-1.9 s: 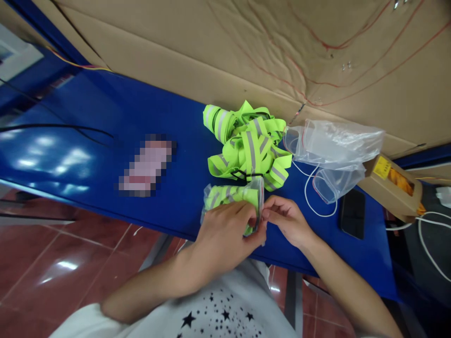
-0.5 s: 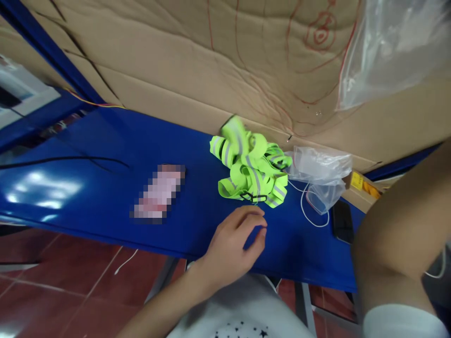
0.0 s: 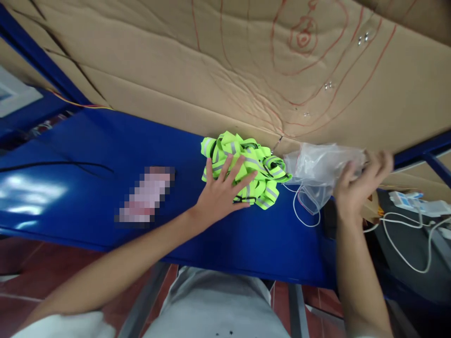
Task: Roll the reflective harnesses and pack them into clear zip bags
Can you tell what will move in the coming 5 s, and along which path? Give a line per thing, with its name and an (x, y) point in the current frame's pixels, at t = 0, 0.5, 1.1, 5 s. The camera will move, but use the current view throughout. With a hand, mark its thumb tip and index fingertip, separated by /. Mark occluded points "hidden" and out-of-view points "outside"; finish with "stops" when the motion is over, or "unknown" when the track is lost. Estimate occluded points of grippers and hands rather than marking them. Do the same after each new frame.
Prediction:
clear zip bag: (337, 161) (319, 167) (315, 165) hidden
left hand: (249, 203)/(256, 172) (254, 204)/(255, 170) (259, 306)/(286, 325) (356, 38)/outside
right hand: (339, 163)/(359, 150) (296, 189)/(311, 168) (248, 234)/(241, 231) outside

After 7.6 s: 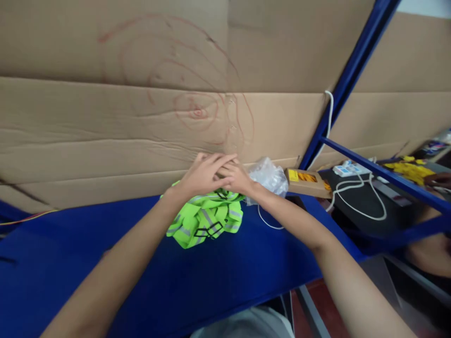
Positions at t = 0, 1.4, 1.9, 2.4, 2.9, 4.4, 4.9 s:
pile of neon green reflective harnesses: (206, 214) (200, 204) (201, 214) (203, 215) (202, 198) (195, 227) (195, 227)
bunch of clear zip bags: (268, 178) (268, 178) (268, 178) (268, 178) (268, 178) (262, 189) (273, 175)
left hand: (233, 177)/(234, 155) (189, 217)/(191, 200) (207, 212)/(202, 198) (189, 200)/(186, 193) (189, 158)/(191, 155) (231, 205)/(241, 188) (267, 202)/(270, 201)
right hand: (214, 175)/(210, 170) (232, 210)/(226, 189) (233, 210)/(227, 194) (233, 210)/(233, 188) (212, 206)/(230, 158) (258, 191)/(250, 172) (286, 158)/(283, 149)

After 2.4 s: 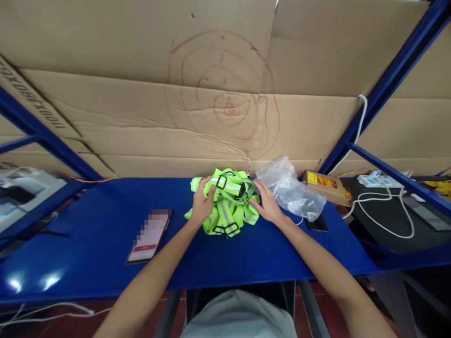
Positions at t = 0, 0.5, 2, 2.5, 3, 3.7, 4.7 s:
pile of neon green reflective harnesses: (225, 201) (231, 186) (220, 209) (220, 209) (220, 209) (220, 209) (226, 206)
bunch of clear zip bags: (290, 188) (290, 188) (279, 188) (291, 176) (285, 194) (158, 168) (156, 183)
left hand: (216, 187)/(214, 181) (224, 152)/(225, 150) (250, 197)/(261, 184) (282, 201)/(285, 200) (271, 188)/(279, 175) (147, 173)/(157, 171) (230, 195)/(233, 194)
right hand: (250, 202)/(253, 182) (237, 194)/(255, 156) (274, 190)/(269, 171) (306, 162)/(305, 153) (272, 182)/(273, 179) (266, 205)/(261, 203) (263, 212)/(254, 210)

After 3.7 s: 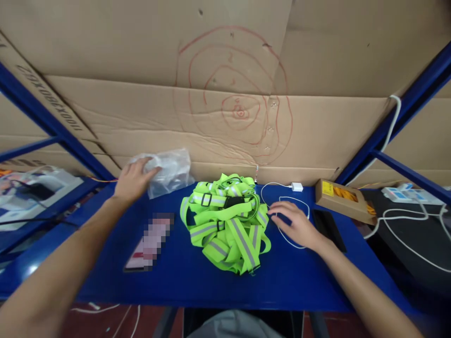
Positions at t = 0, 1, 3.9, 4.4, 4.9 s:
pile of neon green reflective harnesses: (227, 223) (230, 216) (239, 221) stops
bunch of clear zip bags: (163, 172) (154, 190) stops
neon green reflective harness with black buckle: hidden (233, 213) (232, 218) (238, 194) (239, 222)
left hand: (153, 176)/(163, 174) (235, 203)/(239, 201) (101, 119)/(87, 132) unknown
right hand: (274, 218)/(268, 215) (270, 225)/(260, 223) (409, 182)/(408, 181) outside (364, 180)/(361, 165)

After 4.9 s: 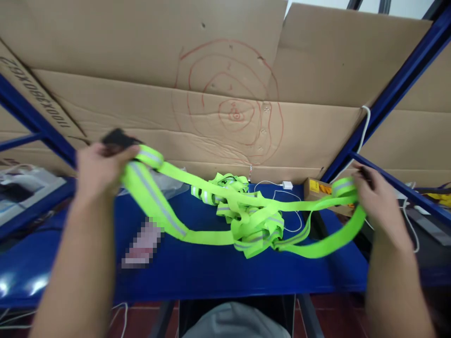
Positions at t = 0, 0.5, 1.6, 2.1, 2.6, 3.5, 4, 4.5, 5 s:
neon green reflective harness with black buckle: (236, 214) (246, 225) (247, 227) (249, 222) (248, 222) (255, 196) (259, 193) (262, 191) (260, 189)
left hand: (144, 145)/(134, 144) (246, 173)/(252, 156) (245, 178)/(250, 165) (247, 183)/(252, 166) (249, 183)/(254, 169) (251, 188)/(252, 151) (258, 174)/(260, 166) (250, 193)/(255, 164) (262, 183)/(263, 171)
right hand: (341, 175)/(339, 163) (261, 173)/(252, 157) (263, 178)/(260, 167) (258, 177)/(254, 160) (263, 178)/(262, 159) (264, 174)/(262, 167) (269, 160)/(258, 160) (273, 173)/(267, 169) (267, 169)/(257, 166)

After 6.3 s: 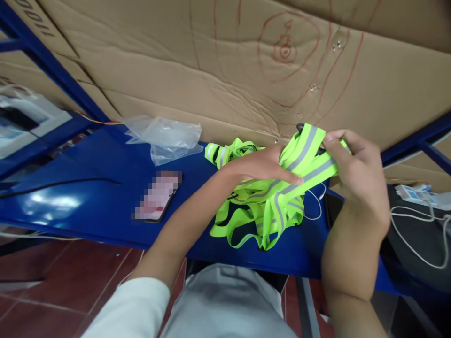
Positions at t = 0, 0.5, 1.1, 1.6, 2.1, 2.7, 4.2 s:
neon green reflective harness with black buckle: (290, 178) (280, 184) (295, 170) (292, 173) (284, 182) (305, 174) (292, 170)
left hand: (304, 187)/(311, 168) (293, 180)/(298, 169) (307, 184)/(313, 177) (301, 190)/(305, 172) (300, 191)/(294, 185) (295, 203)/(298, 202) (296, 186)/(301, 179)
right hand: (320, 136)/(319, 147) (290, 160)/(287, 139) (321, 135)/(314, 155) (319, 135)/(308, 133) (285, 167)/(278, 150) (325, 141)/(308, 151) (303, 138)/(292, 146)

